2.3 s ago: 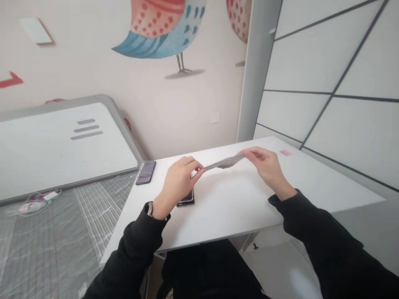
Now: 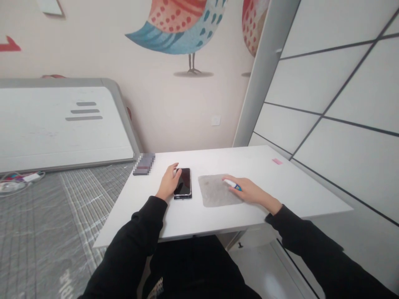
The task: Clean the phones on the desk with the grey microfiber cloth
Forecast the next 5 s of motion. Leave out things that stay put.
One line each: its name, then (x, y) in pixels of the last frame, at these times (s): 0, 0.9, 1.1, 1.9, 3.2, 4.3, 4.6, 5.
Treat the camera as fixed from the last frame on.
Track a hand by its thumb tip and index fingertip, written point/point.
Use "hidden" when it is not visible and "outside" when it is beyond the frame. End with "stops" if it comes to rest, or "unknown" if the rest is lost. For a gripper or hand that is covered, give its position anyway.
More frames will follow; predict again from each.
grey microfiber cloth: (219, 190) (219, 190) (219, 190) (215, 188) (215, 209) (212, 214) (211, 214) (220, 199)
black phone with light edges: (183, 182) (180, 183) (179, 183) (179, 180) hidden (221, 213) (221, 211) (214, 221)
small blue and white spray bottle: (234, 185) (264, 161) (271, 164) stops
left hand: (180, 170)/(179, 164) (181, 173)/(180, 166) (186, 178)/(179, 169) (180, 191)/(170, 172) (211, 229)/(199, 194) stops
right hand: (229, 187)/(222, 179) (258, 165)/(261, 156) (264, 162)/(273, 158) (211, 200)/(208, 188) (211, 240)/(204, 210) (210, 260)/(201, 215) (209, 251)/(202, 210) (214, 236)/(211, 204)

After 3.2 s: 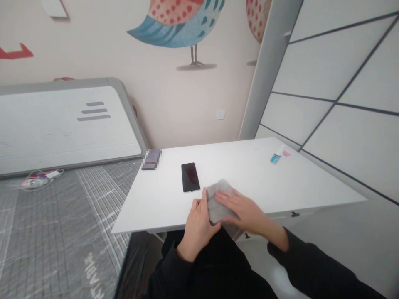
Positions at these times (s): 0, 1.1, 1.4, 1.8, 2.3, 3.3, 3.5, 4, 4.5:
grey microfiber cloth: (221, 200) (217, 204) (217, 205) (225, 191) (220, 213) (224, 194) (220, 204) stops
black phone with light edges: hidden (222, 199) (224, 197) (217, 206) (222, 197) (215, 212) (230, 191) (225, 197) (225, 195)
right hand: (218, 229)/(210, 201) (217, 246)/(207, 206) (216, 239)/(208, 202) (219, 225)/(216, 195) (214, 243)/(205, 209) (220, 227)/(218, 196) (214, 233)/(207, 205) (220, 246)/(208, 210) (220, 244)/(211, 205)

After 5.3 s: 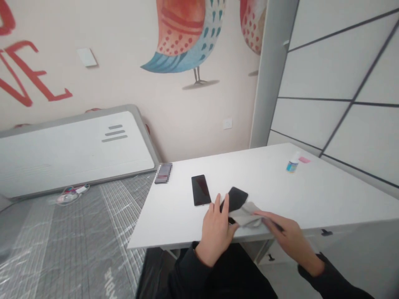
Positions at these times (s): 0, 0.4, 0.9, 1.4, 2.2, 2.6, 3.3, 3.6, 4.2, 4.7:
grey microfiber cloth: (247, 215) (258, 213) (249, 208) (246, 210) (252, 174) (247, 205) (248, 201) (241, 203) (241, 196) (244, 185)
black phone with light edges: (233, 202) (217, 188) (210, 186) stops
left hand: (235, 225)/(228, 195) (231, 200)/(216, 188) (232, 200)/(227, 184) (231, 206)/(229, 209) (236, 184)/(240, 183) (239, 223)/(244, 223) (242, 216)/(242, 199) (232, 212)/(233, 194) (212, 202)/(211, 186) (212, 203)/(210, 187)
right hand: (263, 218)/(252, 214) (264, 204)/(262, 202) (248, 193)/(245, 199) (253, 195)/(256, 201) (272, 174)/(268, 173) (275, 210)/(273, 213) (257, 196)/(253, 192) (249, 198)/(245, 193) (247, 188)/(247, 188) (232, 196)/(227, 185)

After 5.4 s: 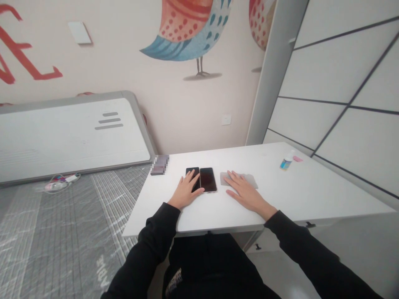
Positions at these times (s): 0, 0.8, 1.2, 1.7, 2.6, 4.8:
large black phone: (193, 179) (194, 180) (194, 180) (193, 180) (169, 212) (191, 180)
small blue and white spray bottle: (287, 162) (287, 162) (287, 162) (287, 162) (262, 188) (259, 173)
left hand: (204, 189)/(200, 174) (198, 185)/(191, 175) (200, 189)/(192, 176) (198, 190)/(191, 176) (162, 229)/(155, 210) (198, 194)/(192, 182)
right hand: (227, 191)/(223, 178) (236, 194)/(241, 201) (234, 192)/(239, 199) (231, 191)/(241, 198) (258, 178)/(250, 174) (252, 174)/(253, 170)

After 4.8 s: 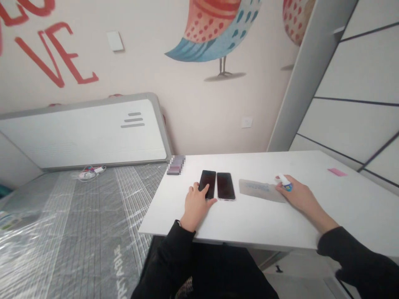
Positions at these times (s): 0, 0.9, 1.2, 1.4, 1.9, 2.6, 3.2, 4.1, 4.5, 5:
grey microfiber cloth: (260, 190) (271, 199) (271, 194) (273, 193) (266, 190) (262, 210) (264, 203) (237, 228) (225, 239) (240, 216)
large black phone: (207, 184) (208, 183) (208, 183) (208, 183) (208, 183) (208, 183) (208, 184) (205, 228) (233, 217) (221, 229)
small blue and white spray bottle: (286, 184) (302, 194) (309, 190) (308, 187) (315, 178) (314, 183) stops
left hand: (213, 199)/(207, 185) (260, 190)/(260, 188) (260, 187)/(257, 189) (261, 187)/(259, 190) (262, 186)/(256, 187) (271, 192)/(262, 193) (212, 202)/(212, 190) (195, 242)/(194, 217) (213, 234)/(216, 208) (223, 240)/(213, 204)
right hand: (277, 184)/(277, 180) (286, 193)/(285, 186) (292, 188)/(294, 183) (292, 185)/(295, 183) (303, 175)/(312, 172) (267, 205)/(265, 204) (274, 197)/(266, 198) unknown

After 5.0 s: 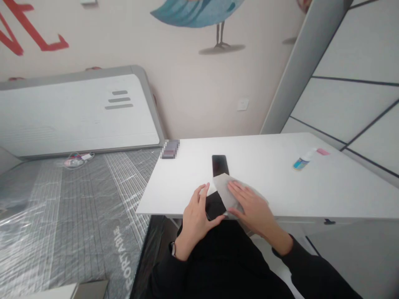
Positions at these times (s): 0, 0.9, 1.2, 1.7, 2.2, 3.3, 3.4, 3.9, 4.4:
grey microfiber cloth: (233, 194) (220, 203) (220, 201) (222, 198) (217, 200) (220, 199) (217, 203) (222, 197) (233, 193)
large black phone: (215, 206) (231, 193) (231, 192) (237, 188) (233, 193) (234, 188) (231, 192) (204, 208) (211, 204)
left hand: (218, 215)/(208, 184) (211, 211)/(205, 183) (213, 210)/(203, 182) (217, 214)/(201, 183) (210, 215)/(195, 187) (206, 213)/(194, 187) (204, 213)/(193, 188) (209, 215)/(193, 188) (216, 216)/(194, 187)
right hand: (215, 221)/(216, 193) (204, 241)/(205, 202) (206, 235)/(209, 198) (213, 224)/(210, 199) (208, 218)/(204, 198) (202, 235)/(207, 198) (202, 238)/(203, 202) (207, 218)/(210, 193) (214, 216)/(218, 190)

